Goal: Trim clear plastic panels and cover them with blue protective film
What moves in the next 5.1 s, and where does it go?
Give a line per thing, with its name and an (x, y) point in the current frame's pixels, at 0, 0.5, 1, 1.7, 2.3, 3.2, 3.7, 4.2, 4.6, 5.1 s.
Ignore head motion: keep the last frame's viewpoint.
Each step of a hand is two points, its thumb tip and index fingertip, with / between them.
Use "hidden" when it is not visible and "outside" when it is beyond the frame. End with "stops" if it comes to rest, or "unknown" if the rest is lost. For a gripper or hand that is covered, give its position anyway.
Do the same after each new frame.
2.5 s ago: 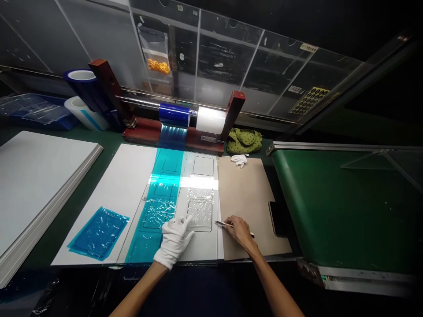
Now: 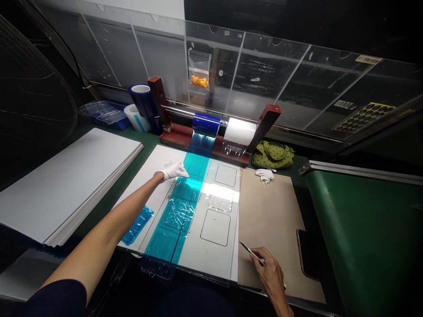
metal craft knife: (258, 259) (208, 241) (168, 232) (205, 250) (198, 239) (186, 198) (205, 227) (196, 234) (210, 237) (217, 240)
panel covered in blue film: (177, 216) (177, 216) (177, 216) (177, 216) (177, 216) (177, 216) (174, 218) (173, 218) (131, 227) (110, 231)
blue film offcut: hidden hidden (159, 251) (144, 255) hidden hidden hidden hidden hidden hidden
right hand: (254, 253)/(250, 253) (211, 244)/(202, 234) (166, 231)/(159, 227) (209, 257)/(201, 244) (199, 243)/(191, 229) (185, 198)/(179, 196) (208, 230)/(201, 223) (194, 239)/(190, 229) (208, 239)/(208, 236) (215, 241)/(214, 237)

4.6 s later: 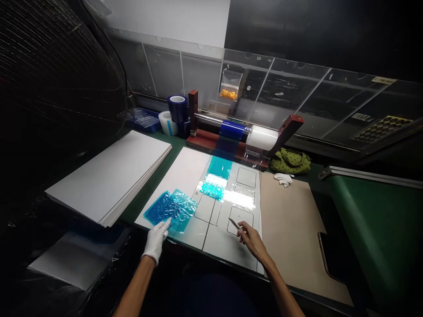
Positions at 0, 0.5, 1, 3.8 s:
metal craft knife: (239, 228) (246, 232) (267, 225) hidden
panel covered in blue film: (178, 210) (165, 211) stops
left hand: (173, 221)/(170, 227) (158, 215)/(156, 223) (205, 219)/(200, 209) unknown
right hand: (239, 229)/(236, 228) (244, 232)/(242, 229) (270, 226)/(266, 225) outside/(410, 124)

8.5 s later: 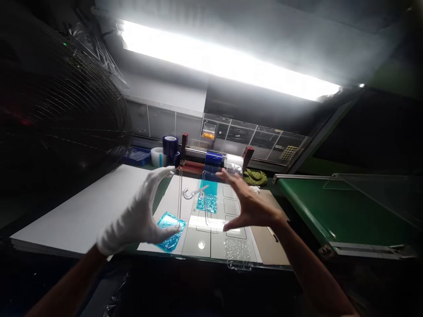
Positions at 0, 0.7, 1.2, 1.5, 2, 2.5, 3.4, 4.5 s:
metal craft knife: (274, 235) (274, 235) (274, 235) (274, 235) (274, 235) (270, 220) (236, 280) (246, 273)
clear plastic panel: (169, 199) (184, 212) (205, 242) (208, 223) hidden hidden (221, 296) (223, 266)
clear plastic panel: (221, 203) (235, 211) (252, 237) (259, 211) (252, 203) stops
curly clear plastic sprue: (194, 192) (207, 209) (230, 228) hidden hidden hidden hidden hidden
left hand: (185, 226)/(179, 172) (189, 234)/(194, 191) (206, 244)/(222, 206) (228, 222)/(210, 203) unknown
right hand: (219, 232)/(220, 172) (236, 235)/(234, 183) (266, 252)/(249, 204) (260, 222)/(265, 195) (252, 207)/(257, 191) (270, 216)/(267, 218) outside/(236, 292) (234, 295)/(257, 286)

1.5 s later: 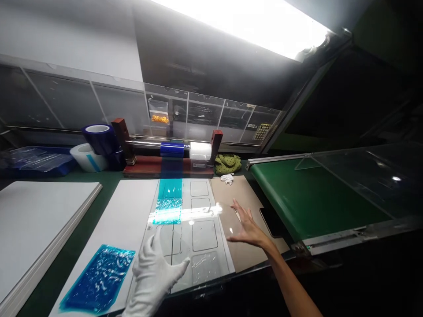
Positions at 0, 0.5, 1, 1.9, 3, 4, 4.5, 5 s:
metal craft knife: (244, 225) (244, 225) (244, 215) outside outside (248, 238) stops
clear plastic panel: (164, 249) hidden hidden outside outside (208, 289) (213, 238) (205, 236)
clear plastic panel: (228, 220) (225, 197) stops
right hand: (228, 240)/(235, 199) (224, 204)/(229, 183) (243, 213)/(240, 215) unknown

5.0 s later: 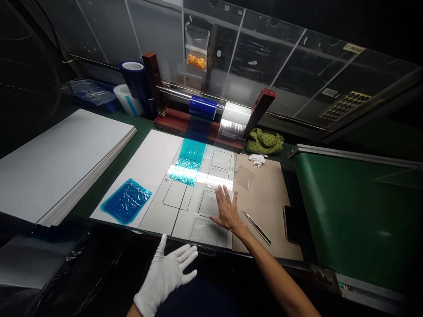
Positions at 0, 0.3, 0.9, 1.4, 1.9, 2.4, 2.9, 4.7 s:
clear plastic panel: (245, 178) (246, 179) (251, 190) (190, 249) (155, 259) (162, 276) (164, 282) (161, 239)
curly clear plastic sprue: hidden hidden (239, 186) (204, 249) (167, 267) (163, 296) (168, 308) hidden
left hand: (171, 239)/(192, 244) (166, 239)/(192, 239) (189, 254)/(189, 220) (184, 284)/(176, 222) (156, 306)/(169, 262) outside/(157, 277) outside/(170, 289) (150, 238)/(176, 231)
right hand: (213, 211)/(217, 189) (243, 179)/(245, 173) (249, 185)/(244, 186) (228, 244)/(215, 237) (168, 269)/(167, 271) (166, 290)/(162, 292) (175, 303)/(174, 310) (253, 227)/(255, 223)

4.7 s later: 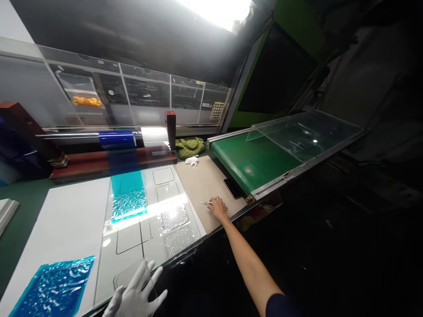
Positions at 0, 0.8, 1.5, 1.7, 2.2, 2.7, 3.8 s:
metal craft knife: (211, 205) outside outside outside outside (208, 219) (213, 198)
clear plastic panel: (132, 282) outside outside outside outside outside (122, 246)
left hand: (115, 278)/(145, 258) outside outside outside outside outside/(97, 292) (154, 232)/(118, 228)
right hand: (210, 207)/(210, 204) outside unknown

